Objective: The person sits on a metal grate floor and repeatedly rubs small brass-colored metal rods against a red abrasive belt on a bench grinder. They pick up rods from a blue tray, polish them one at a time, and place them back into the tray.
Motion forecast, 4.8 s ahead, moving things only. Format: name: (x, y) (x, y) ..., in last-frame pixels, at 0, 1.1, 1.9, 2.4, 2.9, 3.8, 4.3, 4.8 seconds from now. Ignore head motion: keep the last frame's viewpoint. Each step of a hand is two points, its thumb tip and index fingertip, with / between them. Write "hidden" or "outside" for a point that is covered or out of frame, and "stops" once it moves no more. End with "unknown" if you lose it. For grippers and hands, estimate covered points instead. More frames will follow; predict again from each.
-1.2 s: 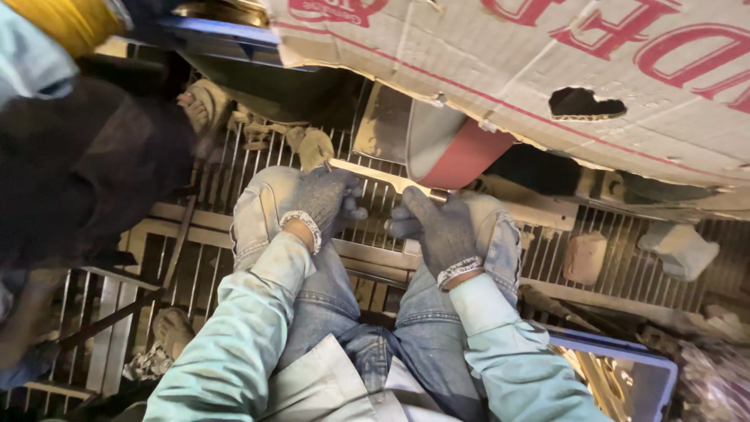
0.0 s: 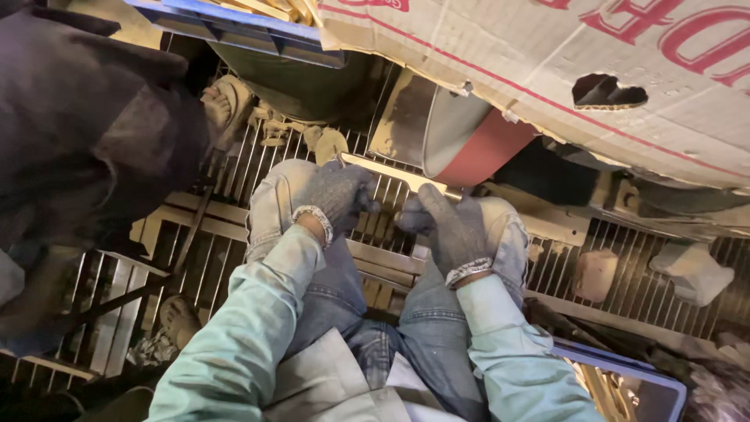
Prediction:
brass lever handle: (401, 177) (408, 179) (411, 185) (466, 199) (446, 233) (234, 18) (191, 7) (191, 7)
small whitish pad: hidden hidden hidden hidden (418, 231) (414, 231) (413, 231) (428, 245)
left hand: (371, 178)/(373, 185) (381, 181)/(379, 185) (385, 183)/(384, 189) (437, 195)/(437, 197) (425, 266)/(436, 250) (186, 58)/(223, 66) (415, 229)/(422, 232) (433, 242)/(440, 242)
right hand: (431, 190)/(422, 194) (434, 194)/(428, 193) (438, 200)/(434, 199) (494, 222)/(486, 216) (470, 283)/(478, 249) (443, 246)/(442, 228) (498, 267)/(491, 256) outside

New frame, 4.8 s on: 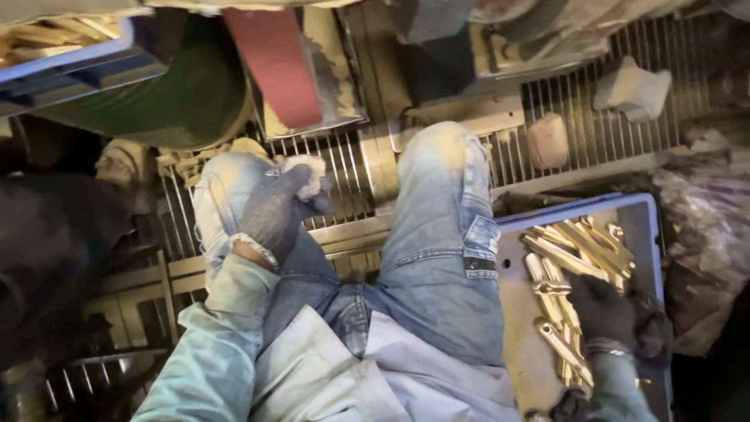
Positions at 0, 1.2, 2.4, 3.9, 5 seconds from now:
brass lever handle: hidden (523, 254) (357, 113) (403, 143) (264, 121)
small whitish pad: (305, 173) (326, 194) hidden (327, 127) hidden
left hand: (305, 168)/(318, 165) (331, 191)/(346, 196) (323, 126)/(324, 125) (359, 153)/(361, 136) (236, 136)/(243, 144)
right hand: (574, 280)/(582, 277) (527, 262)/(492, 250) (373, 120)/(377, 115) (429, 158)/(431, 119) (292, 121)/(297, 126)

